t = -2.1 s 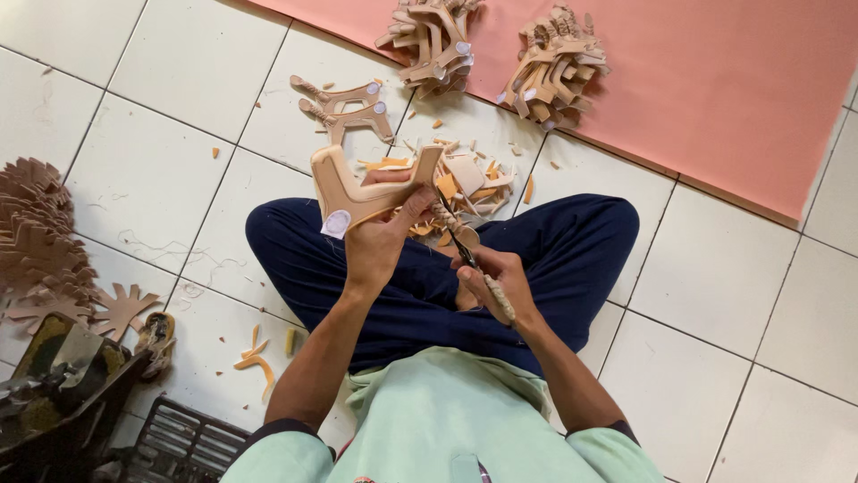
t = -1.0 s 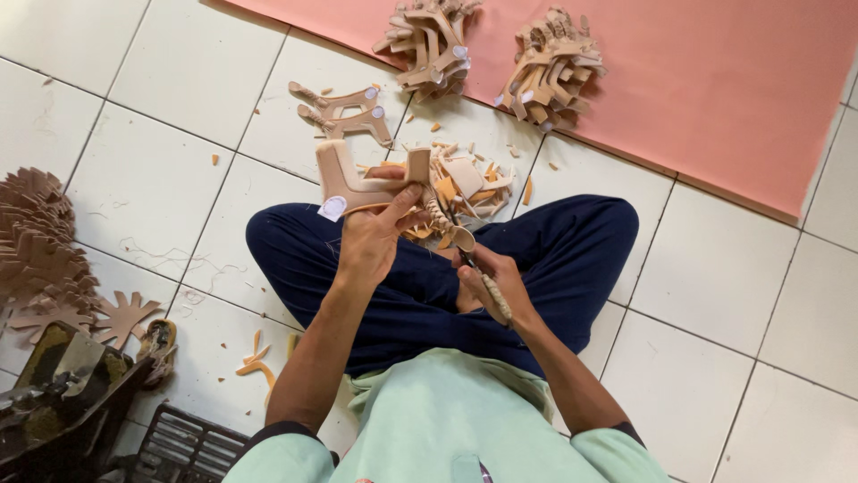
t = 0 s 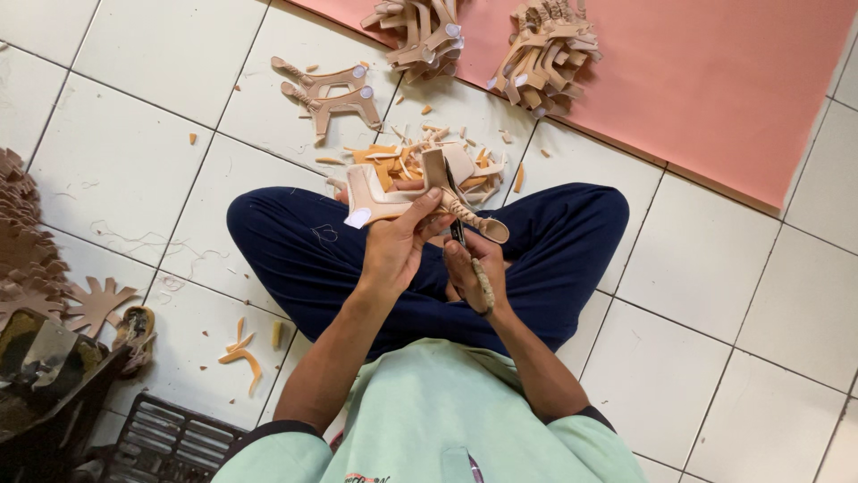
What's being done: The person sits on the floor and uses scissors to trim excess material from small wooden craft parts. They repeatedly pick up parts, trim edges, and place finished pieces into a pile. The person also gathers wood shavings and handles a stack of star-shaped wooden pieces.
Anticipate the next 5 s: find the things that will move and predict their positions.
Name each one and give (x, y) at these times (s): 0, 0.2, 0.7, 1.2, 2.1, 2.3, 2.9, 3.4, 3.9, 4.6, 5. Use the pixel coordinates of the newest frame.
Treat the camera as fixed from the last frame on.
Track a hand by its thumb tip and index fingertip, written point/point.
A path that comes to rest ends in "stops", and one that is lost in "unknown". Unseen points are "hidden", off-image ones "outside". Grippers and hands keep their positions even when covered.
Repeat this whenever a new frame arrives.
scissors with wrapped handle: (459, 233) (459, 235) (503, 214) (481, 217) (492, 203) (461, 239) (464, 233) (452, 250) stops
tan branched craft piece with white dot: (397, 205) (395, 206) (379, 199) (371, 200) (364, 202) (365, 178) (382, 153) (421, 156) stops
left hand: (428, 192)/(426, 183) (429, 195)/(424, 184) (417, 195)/(409, 182) (409, 196)/(408, 186) (405, 207)/(400, 195) (397, 194)/(406, 184) (401, 184)/(401, 177) (405, 198)/(402, 156) (410, 196)/(407, 158) (404, 176)/(414, 159) (410, 187)/(418, 162)
right hand: (451, 243)/(445, 252) (456, 246)/(443, 249) (475, 215)/(482, 218) (458, 222)/(492, 206) (460, 210)/(471, 201) (457, 258)/(445, 256) (466, 247)/(463, 272) (455, 265)/(443, 267) (454, 265)/(455, 273) (450, 266)/(444, 275) (454, 266)/(448, 278)

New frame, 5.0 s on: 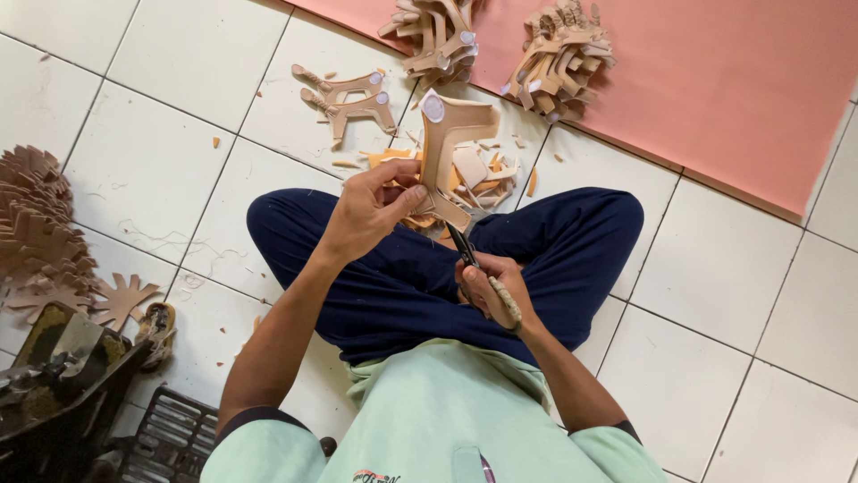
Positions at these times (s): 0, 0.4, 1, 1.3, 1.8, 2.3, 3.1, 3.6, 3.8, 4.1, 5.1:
scissors with wrapped handle: (466, 254) (468, 250) (466, 246) (472, 246) (471, 256) (474, 233) (475, 231) (482, 233) (473, 246) (474, 247) (530, 242)
tan branched craft piece with white dot: (434, 158) (439, 159) (442, 188) (451, 195) (450, 194) (468, 212) (420, 177) (411, 175) (405, 181) (410, 185) outside
left hand: (423, 189)/(432, 166) (428, 194)/(427, 152) (437, 183)/(437, 154) (445, 188)/(446, 170) (435, 167)/(431, 157) (444, 197)/(443, 190) (416, 164)/(413, 168) (422, 180)/(418, 162) (424, 189)/(418, 164) (424, 191)/(413, 176) (522, 59)/(542, 59)
right hand: (466, 268)/(460, 282) (473, 271)/(457, 276) (469, 258)/(455, 275) (475, 251)/(470, 275) (478, 264)/(453, 270) (486, 242)/(454, 242) (477, 247)/(463, 246) (480, 252)/(471, 252) (475, 265)/(469, 266) (472, 265)/(474, 277) (535, 246)/(509, 262)

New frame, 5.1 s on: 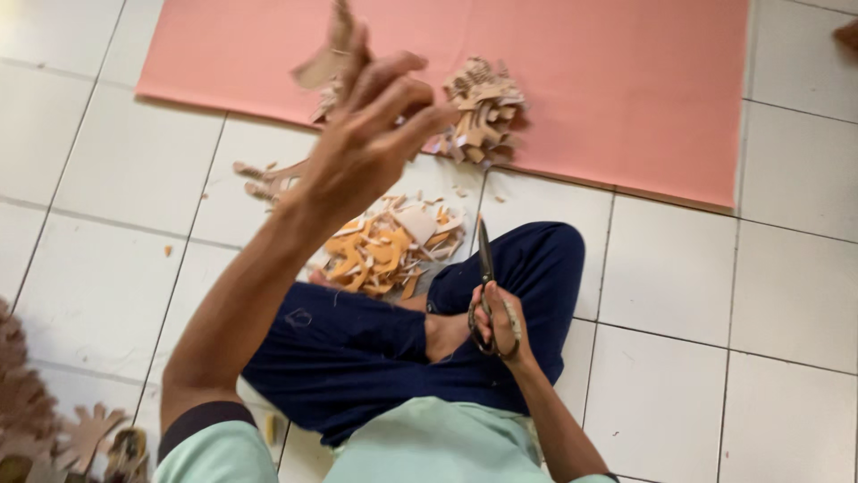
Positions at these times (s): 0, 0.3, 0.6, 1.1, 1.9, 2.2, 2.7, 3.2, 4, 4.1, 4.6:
scissors with wrapped handle: (488, 279) (484, 279) (514, 233) (496, 229) (507, 215) (470, 233) (417, 266) (484, 213) (457, 267) (443, 272) (448, 268)
tan branched craft piece with white dot: (335, 54) (481, 115) (481, 115) (482, 113) (467, 108) stops
tan branched craft piece with white dot: (284, 190) (284, 190) (284, 190) (284, 190) (294, 190) (322, 201) (360, 255) (419, 230) (381, 236) (378, 244) (382, 259)
left hand: (431, 127)/(446, 125) (451, 154)/(470, 133) (456, 147)/(447, 142) (487, 89)/(475, 89) (320, 195)/(307, 183) (341, 190)/(340, 184) (368, 237)/(366, 229) (359, 239)/(344, 212) (381, 241)/(367, 222) (380, 241)/(367, 222) (386, 254)/(374, 232)
right hand: (493, 282)/(474, 302) (487, 283)/(469, 303) (526, 232)/(496, 244) (506, 229)/(479, 241) (511, 211)/(492, 228) (463, 237)/(456, 247) (443, 263)/(411, 296) (446, 233)/(460, 219) (436, 289)/(454, 257) (427, 299)/(450, 267) (432, 294)/(455, 262)

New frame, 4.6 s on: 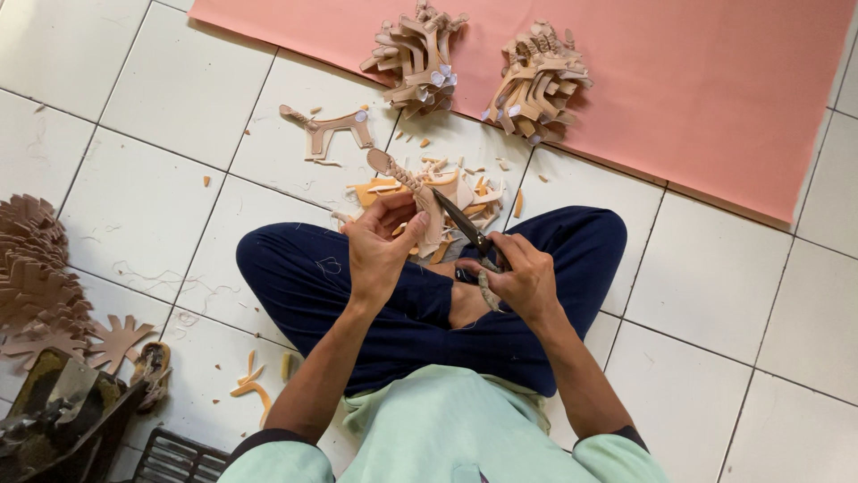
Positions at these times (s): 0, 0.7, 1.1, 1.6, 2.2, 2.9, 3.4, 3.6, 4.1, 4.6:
scissors with wrapped handle: (483, 243) (480, 226) (491, 219) (519, 222) (545, 228) (482, 177) (467, 205) (478, 193) (463, 246) (518, 223)
tan branched craft piece with white dot: (430, 219) (431, 174) (435, 189) (421, 163) (419, 172) (433, 193) (447, 217) (442, 240) (422, 217) (422, 207)
left hand: (425, 218)/(415, 194) (446, 214)/(439, 206) (442, 209)/(441, 206) (424, 188)/(417, 187) (420, 198)/(416, 196) (406, 193)/(410, 195) (434, 194)/(430, 184) (432, 206)/(434, 197) (405, 189)/(408, 181) (400, 188)/(402, 178)
right hand: (462, 267)/(491, 238) (452, 226)/(459, 213) (461, 220)/(470, 212) (495, 223)/(496, 216) (537, 236)/(518, 243) (447, 187)/(463, 168) (443, 199)/(460, 184) (443, 201)/(456, 188) (472, 251)/(452, 265) (478, 230)/(500, 212)

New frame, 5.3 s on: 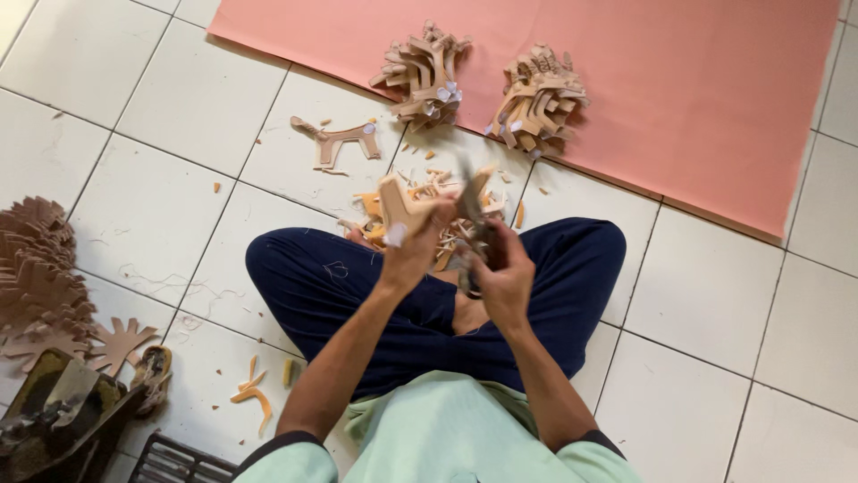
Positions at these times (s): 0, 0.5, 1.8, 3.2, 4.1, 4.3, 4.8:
scissors with wrapped handle: (480, 228) (502, 221) (497, 252) (463, 267) (458, 258) (459, 257) (455, 269)
tan branched craft piece with white dot: (418, 212) (388, 201) (434, 301) (373, 204) (399, 230) (402, 235) (365, 196)
left hand: (445, 210)/(455, 202) (399, 199)/(421, 198) (439, 307)/(448, 288) (411, 210)/(400, 187) (427, 225)/(429, 207) (430, 229)/(434, 214) (395, 217)/(407, 205)
right hand: (470, 251)/(487, 220) (473, 226)/(483, 213) (468, 238)/(487, 228) (455, 274)/(447, 282) (459, 256)/(439, 262) (463, 263)/(447, 276) (459, 279)/(442, 287)

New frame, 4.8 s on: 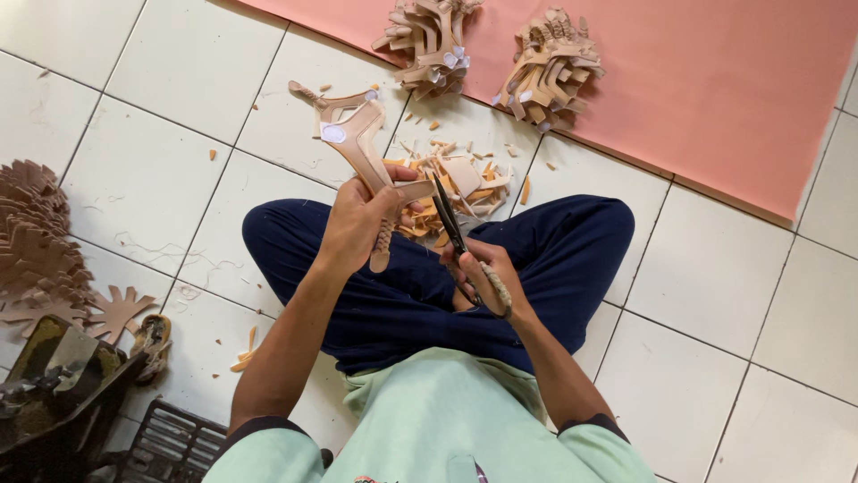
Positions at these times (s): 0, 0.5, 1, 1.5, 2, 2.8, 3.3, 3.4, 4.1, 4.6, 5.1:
scissors with wrapped handle: (459, 244) (466, 245) (455, 262) (455, 260) (455, 256) (460, 240) (456, 250) (458, 251) (457, 251) (467, 234) (465, 233)
tan branched craft piece with white dot: (367, 166) (400, 150) (415, 170) (419, 168) (412, 168) (434, 180) (430, 184) (431, 189) (437, 202) (459, 210) (411, 202)
left hand: (398, 189)/(411, 177) (395, 189)/(389, 153) (411, 212)/(404, 178) (406, 203)/(412, 181) (409, 204)/(408, 160) (442, 213)/(426, 163) (413, 180)/(406, 147) (417, 183)/(408, 150) (414, 175)/(414, 154) (439, 206)/(435, 195) (393, 163)/(398, 162)
right hand: (462, 255)/(444, 263) (459, 254)/(454, 258) (450, 273)/(453, 283) (450, 271)/(455, 289) (458, 271)/(450, 284) (462, 254)/(441, 259) (460, 264)/(442, 263) (461, 261)/(447, 271) (461, 263)/(448, 270) (475, 243)/(450, 254) (469, 248)/(448, 253)

